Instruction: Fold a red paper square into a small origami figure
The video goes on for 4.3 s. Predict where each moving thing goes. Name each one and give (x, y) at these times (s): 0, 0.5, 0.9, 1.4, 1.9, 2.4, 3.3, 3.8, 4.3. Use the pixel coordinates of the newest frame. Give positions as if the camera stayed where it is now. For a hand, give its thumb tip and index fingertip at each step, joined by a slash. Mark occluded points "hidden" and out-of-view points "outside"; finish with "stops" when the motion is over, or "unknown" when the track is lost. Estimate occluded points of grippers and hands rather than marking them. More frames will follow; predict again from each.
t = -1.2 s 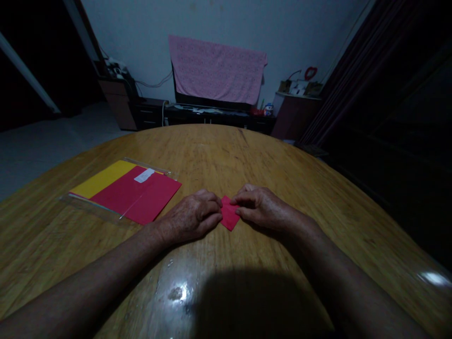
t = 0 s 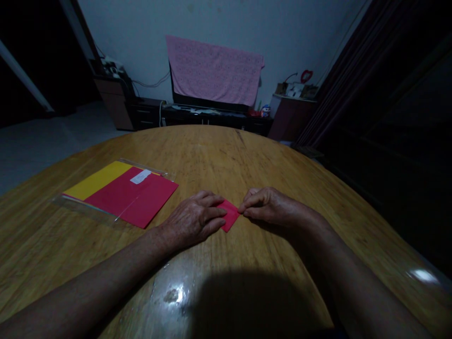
left hand: (225, 220)/(225, 216) (224, 219)/(226, 215) (223, 219)/(226, 215) (222, 219)/(225, 214) (222, 219)/(225, 214) (222, 220)/(225, 213) (221, 219)/(224, 213) (213, 215)/(223, 209) (210, 208)/(219, 206)
right hand: (244, 212)/(238, 216) (238, 209)/(242, 212) (239, 203)/(246, 208) (236, 208)/(244, 210) (232, 205)/(245, 208) (228, 201)/(243, 207) (229, 204)/(242, 207) (227, 198)/(241, 206) (229, 199)/(238, 204)

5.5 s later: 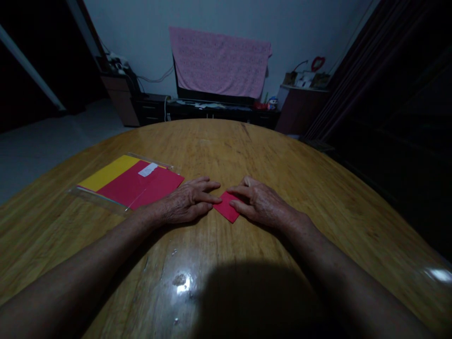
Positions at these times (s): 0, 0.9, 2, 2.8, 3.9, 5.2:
left hand: (211, 204)/(222, 202) (208, 206)/(220, 201) (234, 216)/(229, 201) (233, 217)/(228, 201) (234, 217)/(228, 191) (222, 202)/(227, 204)
right hand: (233, 202)/(227, 194) (233, 203)/(227, 193) (236, 204)/(230, 193) (242, 205)/(236, 191) (244, 202)/(248, 207) (245, 200)/(241, 201)

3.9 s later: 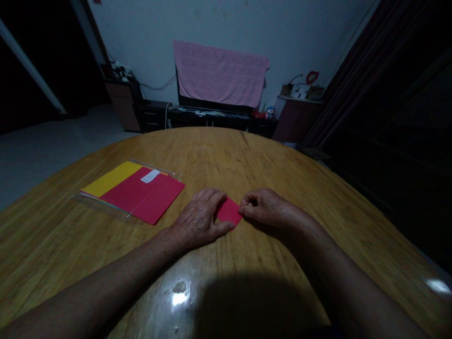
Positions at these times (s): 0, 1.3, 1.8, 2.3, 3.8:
left hand: (233, 225)/(227, 198) (222, 210)/(226, 212) (220, 204)/(226, 204) (211, 205)/(215, 203) (219, 209)/(215, 217)
right hand: (242, 210)/(246, 215) (244, 208)/(240, 209) (234, 206)/(235, 213) (234, 206)/(235, 212) (247, 220)/(247, 222)

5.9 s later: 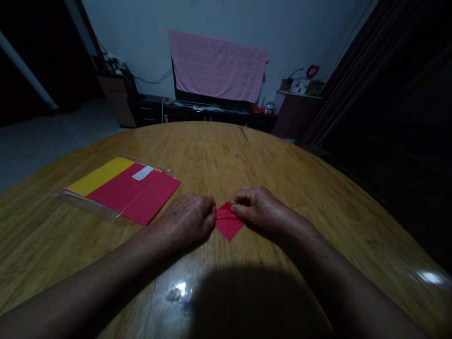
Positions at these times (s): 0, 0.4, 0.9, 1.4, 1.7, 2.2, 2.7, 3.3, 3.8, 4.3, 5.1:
left hand: (212, 213)/(211, 217) (209, 239)/(215, 229) (212, 239)/(218, 227) (212, 236)/(216, 225) (214, 232)/(216, 235) (217, 235)/(220, 231) (220, 234)/(226, 220) (220, 237)/(224, 225) (219, 234)/(226, 222) (219, 227)/(222, 226) (216, 217)/(216, 219)
right hand: (234, 208)/(233, 213) (234, 209)/(234, 213) (234, 206)/(233, 210) (234, 207)/(234, 210) (234, 206)/(234, 210) (232, 204)/(233, 210) (232, 206)/(231, 208) (230, 205)/(229, 208) (231, 206)/(228, 208) (231, 205)/(228, 209) (226, 200)/(224, 205)

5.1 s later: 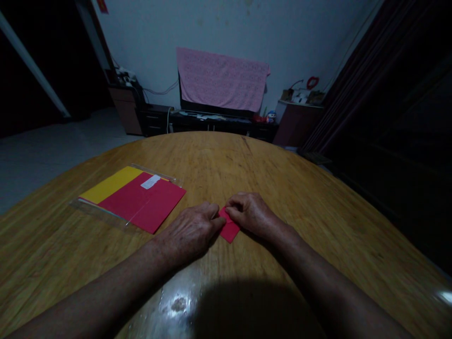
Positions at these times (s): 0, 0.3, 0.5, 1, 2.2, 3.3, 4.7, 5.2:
left hand: (220, 226)/(220, 229) (220, 226)/(221, 226) (221, 224)/(222, 226) (222, 226)/(225, 227) (220, 221)/(226, 219) (221, 222)/(227, 220) (212, 221)/(224, 222) (207, 222)/(219, 224)
right hand: (230, 209)/(228, 214) (232, 210)/(227, 213) (232, 211)/(226, 210) (231, 210)/(226, 210) (237, 209)/(236, 213) (235, 213)/(237, 214) (231, 213)/(235, 209) (227, 213)/(233, 208)

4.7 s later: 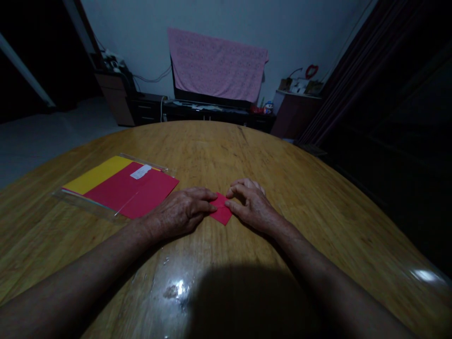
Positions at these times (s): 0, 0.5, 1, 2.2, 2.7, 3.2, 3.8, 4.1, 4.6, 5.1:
small folded red paper: (221, 208) (222, 207) (220, 208) (219, 203) (218, 179) (219, 188) (222, 206) (223, 204) stops
left hand: (206, 210)/(218, 211) (201, 211)/(213, 213) (196, 205)/(206, 211) (211, 194)/(215, 196) (209, 183)/(206, 185) (209, 185)/(210, 178) (209, 210)/(214, 213) (215, 211)/(216, 214) (216, 201)/(223, 198) (216, 203)/(225, 196)
right hand: (226, 202)/(229, 198) (222, 202)/(228, 197) (222, 203)/(227, 196) (222, 196)/(222, 188) (221, 190)/(223, 181) (229, 191)/(224, 187) (238, 213)/(231, 214) (234, 214)/(234, 217) (230, 200)/(233, 212) (230, 198)/(232, 211)

